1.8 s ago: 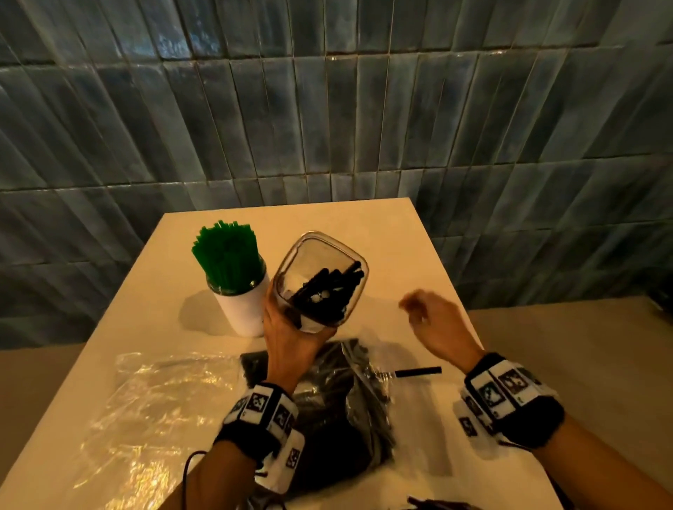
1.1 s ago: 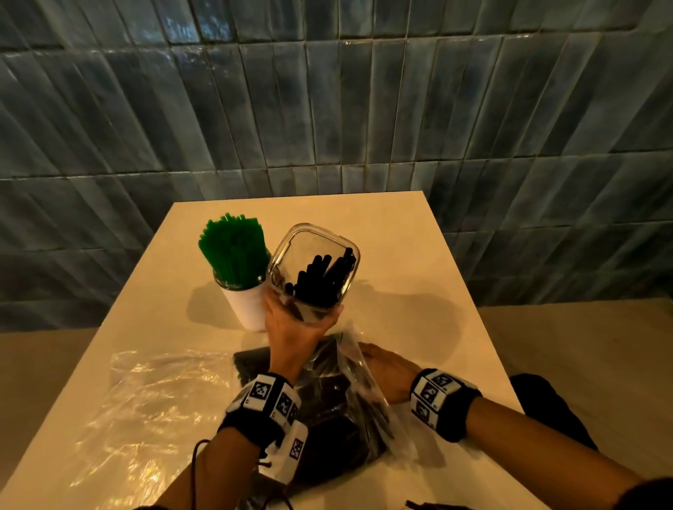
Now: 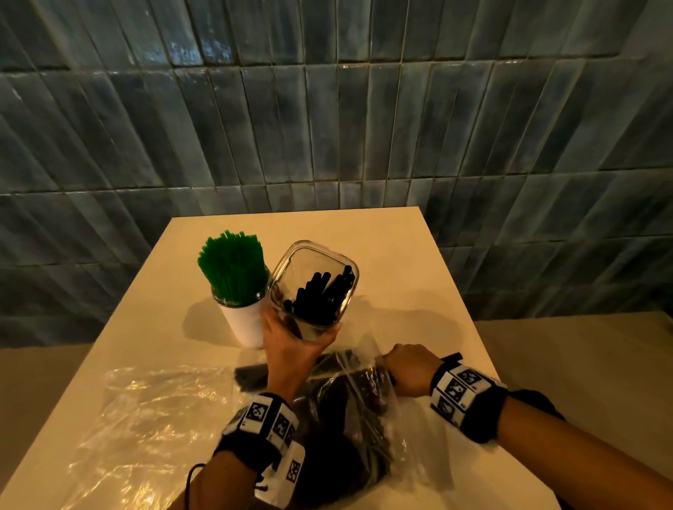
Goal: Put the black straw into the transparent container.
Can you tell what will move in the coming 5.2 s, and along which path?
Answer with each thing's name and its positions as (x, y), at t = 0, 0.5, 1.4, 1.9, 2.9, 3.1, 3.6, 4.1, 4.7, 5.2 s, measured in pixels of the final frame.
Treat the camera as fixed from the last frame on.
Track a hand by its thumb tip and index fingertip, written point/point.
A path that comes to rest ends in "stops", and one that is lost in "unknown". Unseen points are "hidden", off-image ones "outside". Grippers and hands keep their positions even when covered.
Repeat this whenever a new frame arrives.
transparent container: (312, 292) (314, 288) (312, 288) (312, 288) (312, 288) (311, 282) (336, 275) (374, 302) (371, 304) (359, 286)
bunch of black straws: (336, 368) (446, 347) (415, 318) (389, 331) (383, 281) (430, 256) (489, 239) (441, 249) (417, 269) (348, 282)
left hand: (340, 327)/(279, 291) (344, 302)/(278, 273) (391, 357)/(380, 343) (395, 360)/(386, 360) (386, 328)/(331, 277) (346, 303)/(273, 281) (361, 303)/(319, 254) (383, 343)/(339, 263) (384, 343)/(336, 273) (375, 321)/(318, 275)
right hand: (387, 382)/(388, 376) (477, 343)/(463, 335) (417, 300)/(407, 297) (397, 346)/(375, 305) (398, 202)/(399, 216) (491, 156)/(482, 180) (595, 140)/(581, 165) (524, 166)/(518, 185) (453, 211)/(462, 219) (347, 302)/(335, 287)

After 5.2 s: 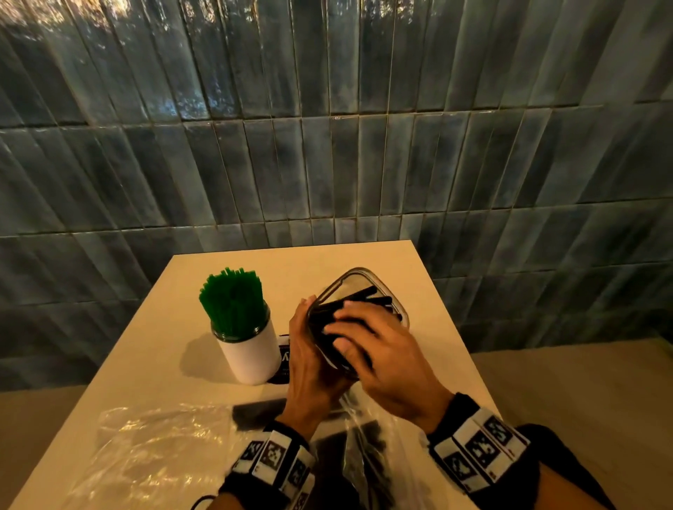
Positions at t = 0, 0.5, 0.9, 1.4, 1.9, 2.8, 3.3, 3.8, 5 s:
transparent container: (353, 319) (343, 327) (340, 328) (337, 312) (318, 315) (299, 319) stops
plastic bag of black straws: (349, 457) (349, 457) (349, 457) (349, 457) (349, 457) (349, 457) (322, 467) (333, 465) (316, 480)
bunch of black straws: hidden hidden hidden hidden hidden (299, 407) (299, 407) (314, 412) (477, 379)
left hand: (369, 352)/(314, 308) (357, 351)/(311, 309) (362, 367)/(307, 309) (339, 335)/(301, 306) (321, 331)/(286, 320) (340, 325)/(261, 315) (313, 401)/(312, 386) (312, 397)/(318, 392) (357, 437)/(314, 354)
right hand: (341, 334)/(329, 319) (330, 334)/(326, 305) (321, 330)/(321, 315) (310, 343)/(309, 316) (322, 335)/(313, 326) (401, 404)/(393, 398) (358, 424)/(350, 402) (336, 413)/(339, 398) (522, 389)/(518, 393)

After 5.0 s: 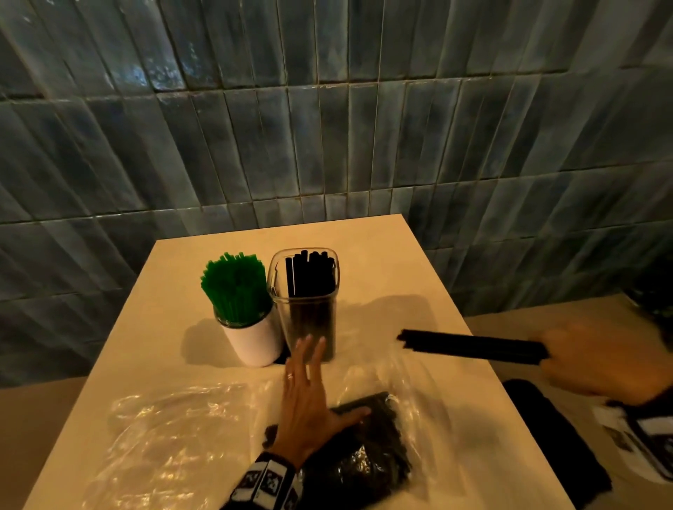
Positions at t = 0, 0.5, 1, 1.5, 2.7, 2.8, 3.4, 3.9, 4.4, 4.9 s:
plastic bag of black straws: (352, 447) (352, 447) (352, 447) (352, 447) (352, 447) (352, 447) (337, 466) (336, 467) (343, 465) (346, 460)
bunch of black straws: (489, 348) (345, 363) (330, 298) (321, 232) hidden hidden hidden hidden hidden hidden
bunch of black straws: hidden hidden hidden hidden hidden hidden hidden (336, 420) (371, 405) (524, 343)
left hand: (374, 409)/(325, 334) (339, 380)/(330, 370) (353, 347)/(326, 318) (316, 323)/(275, 281) (316, 405)/(286, 346) (325, 459)/(298, 382) (323, 509)/(283, 409) (325, 508)/(283, 406) (324, 506)/(292, 407) (327, 504)/(297, 407)
right hand: (526, 353)/(522, 357) (339, 374)/(333, 333) (330, 250)/(329, 279) (313, 192)/(311, 216) (388, 312)/(385, 297) (415, 355)/(406, 343) (369, 411)/(361, 398) (366, 416)/(368, 409) (403, 396)/(407, 393) (566, 359)/(565, 359)

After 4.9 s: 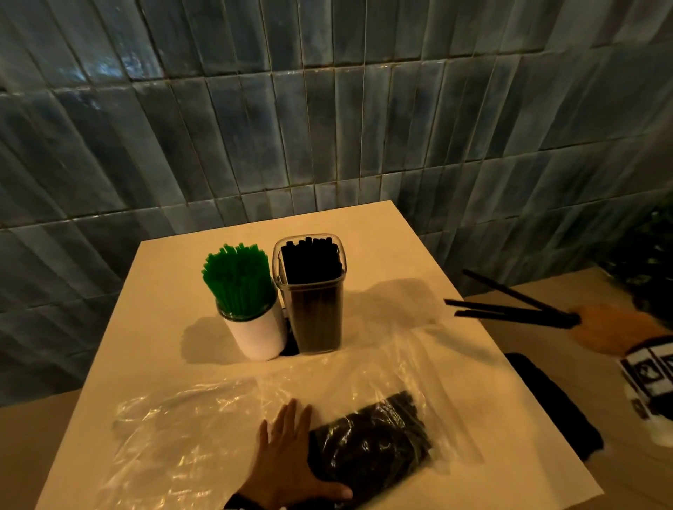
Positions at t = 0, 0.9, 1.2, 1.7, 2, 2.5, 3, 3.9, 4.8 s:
bunch of black straws: (526, 313) (368, 343) (344, 290) (335, 207) (353, 207) (300, 245) hidden hidden hidden
left hand: (352, 485)/(310, 396) (371, 368)/(361, 376) (375, 340)/(362, 359) (324, 301)/(255, 261) (320, 302)/(257, 261) (321, 314)/(283, 270) (317, 318)/(279, 272) (345, 438)/(309, 361) outside/(308, 413)
right hand: (568, 325)/(566, 325) (362, 287)/(377, 230) (299, 262)/(317, 296) (349, 137)/(339, 167) (370, 145)/(359, 169) (284, 238)/(310, 185) (283, 283)/(272, 254) (430, 345)/(418, 340) (394, 408)/(386, 393)

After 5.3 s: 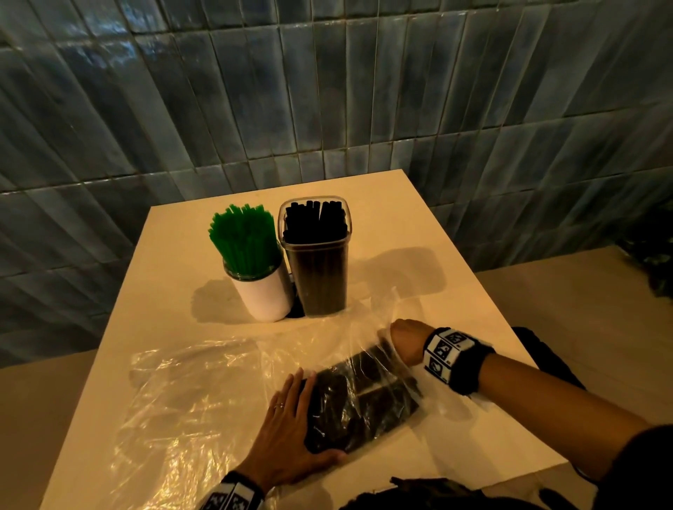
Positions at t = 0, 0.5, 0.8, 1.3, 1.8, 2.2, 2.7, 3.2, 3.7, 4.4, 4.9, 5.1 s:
plastic bag of black straws: (360, 400) (359, 398) (359, 400) (365, 367) stops
bunch of black straws: (363, 368) (402, 340) (467, 307) (400, 305) (349, 300) (344, 219) (336, 170) (306, 196) hidden hidden hidden hidden
left hand: (349, 454)/(312, 370) (349, 454)/(305, 370) (350, 454)/(305, 368) (385, 353)/(355, 280) (358, 318)/(352, 321) (360, 281)/(337, 251) (321, 277)/(286, 234) (318, 285)/(293, 235) (321, 292)/(291, 236) (316, 296)/(291, 239) (325, 299)/(291, 240) (331, 334)/(299, 280)
right hand: (390, 354)/(385, 346) (448, 330)/(439, 325) (508, 297)/(505, 302) (464, 281)/(453, 280) (334, 252)/(337, 225) (311, 190)/(317, 228) (333, 116)/(334, 137) (274, 206)/(283, 206) (285, 221)/(279, 190) (300, 263)/(287, 222) (321, 249)/(321, 208) (394, 236)/(388, 226)

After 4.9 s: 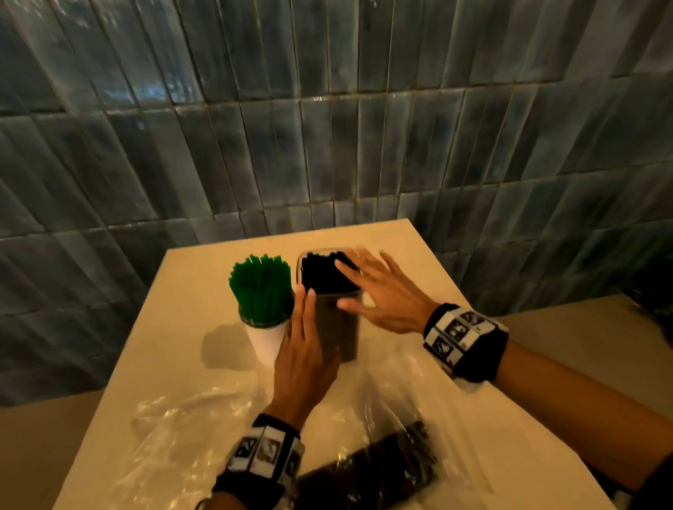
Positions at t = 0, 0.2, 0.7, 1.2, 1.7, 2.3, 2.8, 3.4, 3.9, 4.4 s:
plastic bag of black straws: (370, 461) (370, 461) (372, 476) (368, 477) (374, 478) (380, 474) stops
bunch of black straws: hidden hidden hidden (365, 455) (413, 425) (462, 351) (376, 377) (416, 237) (387, 220) (382, 231)
left hand: (338, 349)/(309, 291) (346, 386)/(315, 331) outside/(316, 430) outside/(318, 431) outside/(322, 430) (376, 427)/(345, 348) (380, 387)/(371, 378) (355, 318)/(322, 288) (354, 310)/(328, 281) (338, 310)/(317, 284)
right hand: (337, 300)/(337, 260) (406, 288)/(400, 278) (414, 436)/(408, 412) (415, 455)/(407, 437) (464, 408)/(455, 403) (521, 354)/(513, 347) (356, 378)/(353, 316) (400, 198)/(402, 220) (390, 171)/(387, 190) (379, 195)/(380, 202)

